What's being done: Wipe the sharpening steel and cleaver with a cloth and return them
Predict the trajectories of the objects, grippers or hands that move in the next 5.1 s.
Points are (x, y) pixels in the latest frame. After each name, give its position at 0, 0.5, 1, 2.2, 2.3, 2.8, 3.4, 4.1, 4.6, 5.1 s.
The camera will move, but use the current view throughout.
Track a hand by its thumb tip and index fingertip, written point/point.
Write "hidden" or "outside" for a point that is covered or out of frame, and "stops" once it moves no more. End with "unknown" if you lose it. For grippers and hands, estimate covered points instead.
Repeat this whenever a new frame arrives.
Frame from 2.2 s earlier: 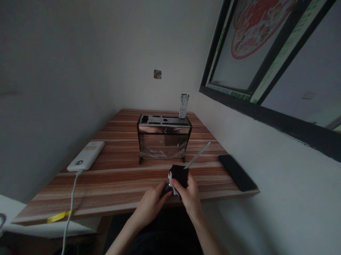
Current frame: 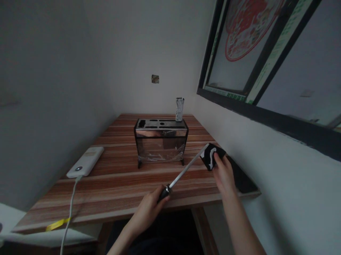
black-handled sharpening steel: (180, 175) (173, 171) (159, 159) (141, 73) (143, 70) (155, 79) (156, 81) (161, 100) (163, 115) (162, 122)
black cloth with white edge: (212, 155) (185, 174) (190, 178) stops
left hand: (167, 197)/(168, 195) (163, 195)/(163, 188) (148, 185)/(149, 182) (121, 38)/(119, 45) (127, 34)/(126, 42) (147, 39)/(146, 50) (150, 46)/(149, 56) (161, 81)/(157, 88) (162, 108)/(159, 112) (163, 115)/(161, 118)
right hand: (215, 153)/(215, 149) (197, 163)/(190, 161) (195, 166)/(193, 164) (186, 141)/(190, 127) (185, 142)/(188, 127) (184, 144)/(186, 130) stops

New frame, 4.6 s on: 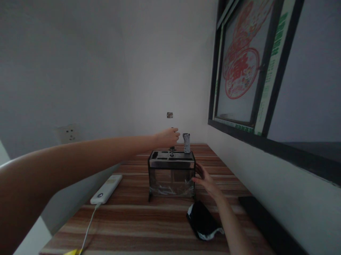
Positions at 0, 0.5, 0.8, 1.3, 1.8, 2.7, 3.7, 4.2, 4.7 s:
left hand: (172, 143)/(169, 146) (172, 148)/(170, 150) (173, 150)/(172, 152) (174, 151)/(172, 153) (184, 156)/(182, 158) (193, 224)/(203, 223) (192, 226)/(197, 222) stops

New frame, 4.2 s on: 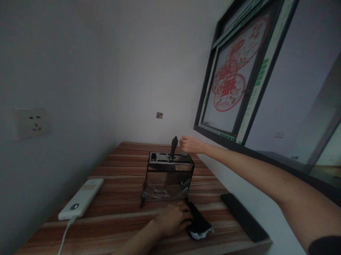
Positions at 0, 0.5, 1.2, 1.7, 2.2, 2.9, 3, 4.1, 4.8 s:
black cloth with white edge: (198, 222) (198, 222) (198, 222) (198, 222) (200, 223) outside (171, 241) (170, 226) (162, 212)
steel cleaver with patterned handle: (184, 152) (186, 145) (197, 123) (228, 141) (220, 194) (209, 200) (201, 201) (157, 195) (151, 190)
left hand: (191, 225)/(195, 221) (191, 225)/(195, 222) (191, 225)/(195, 221) (191, 226)/(196, 221) (197, 228)/(203, 221) outside/(186, 254) (165, 251)/(171, 239) (172, 249)/(183, 225) (171, 231)/(176, 208)
right hand: (182, 147)/(184, 149) (184, 138)/(186, 140) (219, 113)/(220, 115) (227, 172)/(227, 184) (224, 235)/(225, 254) (213, 248)/outside (208, 250)/outside (180, 236)/(177, 252) (177, 244)/(178, 244)

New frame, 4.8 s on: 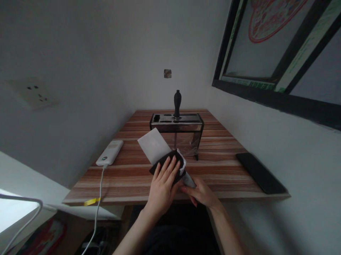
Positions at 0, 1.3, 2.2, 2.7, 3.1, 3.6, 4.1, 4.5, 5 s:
black cloth with white edge: (169, 165) (168, 154) (172, 161) (158, 136) (153, 128) (162, 141) (176, 166) (176, 167) (168, 153)
steel cleaver with patterned handle: (158, 149) (162, 138) (164, 144) (174, 162) (171, 160) (177, 164) (167, 147) (167, 147) (162, 137)
left hand: (175, 179)/(180, 163) (176, 169)/(181, 155) (180, 176)/(187, 163) (167, 151)/(171, 137) (162, 140)/(163, 125) (170, 155)/(174, 141) (186, 182)/(189, 167) (185, 183)/(190, 169) (176, 167)/(181, 152)

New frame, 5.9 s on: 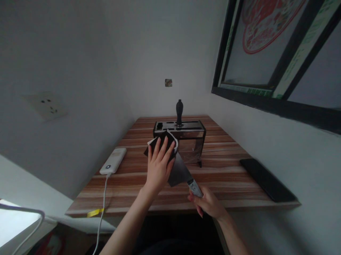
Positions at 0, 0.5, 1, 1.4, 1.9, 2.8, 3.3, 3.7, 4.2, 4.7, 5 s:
black cloth with white edge: (163, 145) (178, 171) (179, 172) (167, 153) (158, 134) (181, 176) (176, 169) (163, 146) (157, 137) (173, 165) (181, 178)
steel cleaver with patterned handle: (179, 170) (169, 152) (170, 153) (183, 172) (175, 165) (171, 154) (166, 151) (179, 170) (175, 168) (166, 149) (171, 156)
left hand: (171, 157)/(174, 143) (188, 189)/(193, 174) (190, 190)/(194, 174) (175, 166)/(181, 152) (166, 145)/(168, 131) (187, 191)/(195, 179) (183, 184)/(189, 170) (170, 160)/(175, 146) (166, 150)/(167, 135) (179, 180)/(186, 166) (186, 192)/(194, 179)

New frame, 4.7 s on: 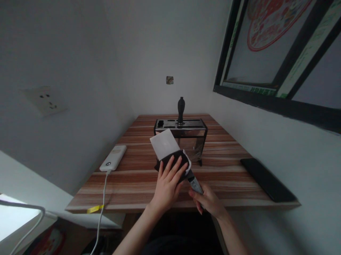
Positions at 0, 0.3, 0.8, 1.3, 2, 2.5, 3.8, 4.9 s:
black cloth with white edge: (174, 164) (182, 177) (174, 164) (158, 134) (175, 160) (183, 177) (164, 143) (176, 162)
steel cleaver with patterned handle: (167, 147) (171, 154) (166, 148) (176, 165) (168, 144) (173, 154) (180, 169) (167, 146)
left hand: (179, 178)/(186, 164) (186, 191)/(194, 178) (180, 179)/(186, 164) (167, 148)/(169, 134) (181, 175)/(188, 161) (189, 193)/(197, 178) (172, 156)/(175, 142) (183, 178)/(189, 163)

